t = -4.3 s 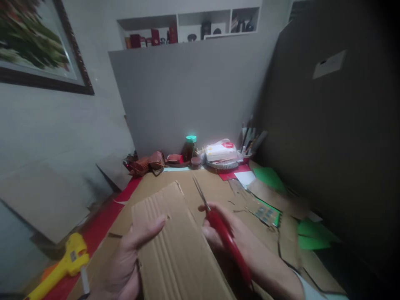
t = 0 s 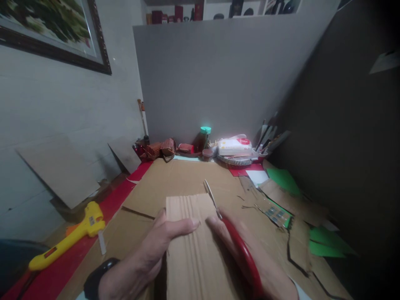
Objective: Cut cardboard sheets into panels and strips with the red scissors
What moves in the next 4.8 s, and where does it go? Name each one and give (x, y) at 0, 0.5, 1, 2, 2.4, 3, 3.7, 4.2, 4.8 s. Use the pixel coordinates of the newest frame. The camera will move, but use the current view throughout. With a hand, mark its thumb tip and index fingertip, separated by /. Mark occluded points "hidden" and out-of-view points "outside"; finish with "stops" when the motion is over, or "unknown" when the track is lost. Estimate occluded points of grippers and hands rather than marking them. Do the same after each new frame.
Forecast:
red-handled scissors: hidden (233, 211) (260, 195) (232, 224) (218, 239) (217, 238) (221, 239) stops
rectangular corrugated cardboard panel: (197, 258) (203, 293) (189, 195) (148, 196) (149, 195) (150, 195) (158, 203) (163, 208) (169, 215)
left hand: (199, 220)/(191, 203) (215, 270)/(222, 236) (203, 219)/(200, 200) (154, 194)/(152, 181) (158, 197)/(154, 182) (159, 195)/(156, 184) unknown

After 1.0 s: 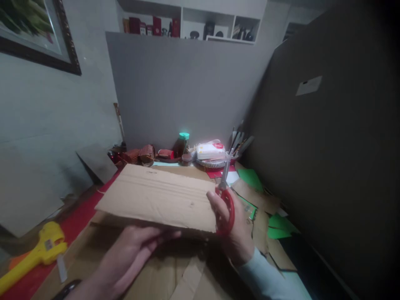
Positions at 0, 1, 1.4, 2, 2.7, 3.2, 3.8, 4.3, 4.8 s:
red-handled scissors: (224, 193) (201, 222) (188, 238) (188, 237) (192, 238) (192, 239) (193, 240) (195, 241) (195, 235)
rectangular corrugated cardboard panel: (162, 200) (120, 206) (121, 205) (122, 205) (131, 212) (138, 217) (143, 223) (143, 227) (159, 242)
left hand: (175, 221)/(174, 203) (126, 203)/(125, 190) (130, 206)/(128, 191) (132, 204)/(130, 193) unknown

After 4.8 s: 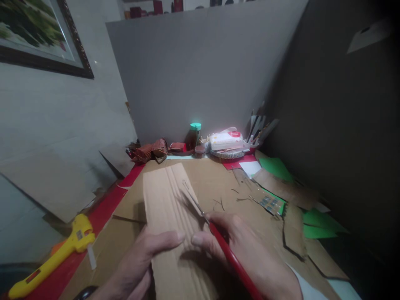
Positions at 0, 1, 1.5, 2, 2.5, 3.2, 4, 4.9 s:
red-handled scissors: (216, 233) (210, 237) (206, 239) (208, 240) (206, 241) (209, 241) stops
rectangular corrugated cardboard panel: (177, 238) (139, 207) (139, 207) (139, 208) (142, 212) (150, 218) (152, 221) (155, 224)
left hand: (183, 233)/(187, 222) (143, 203)/(145, 193) (142, 205)/(145, 194) (143, 204)/(147, 194) (149, 205)/(153, 199) (153, 206)/(157, 201) (156, 209)/(158, 202) (161, 212)/(162, 207)

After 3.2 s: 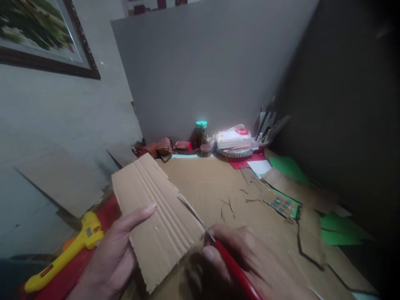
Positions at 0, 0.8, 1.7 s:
left hand: (160, 207)/(163, 201) (163, 210)/(164, 203) (168, 213)/(169, 207)
right hand: (205, 245)/(209, 271) (207, 255)/(212, 274) (216, 262)/(220, 271)

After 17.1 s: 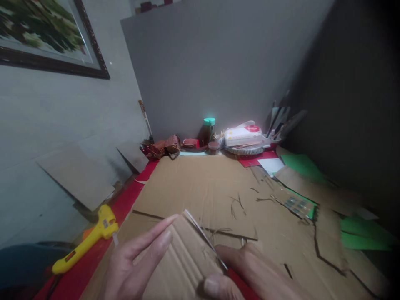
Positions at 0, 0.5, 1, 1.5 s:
rectangular corrugated cardboard panel: (182, 275) (186, 282) (197, 288) (207, 286)
left hand: (171, 232)/(172, 214) (178, 238)/(179, 220) (183, 238)/(184, 220) (179, 217)/(181, 199)

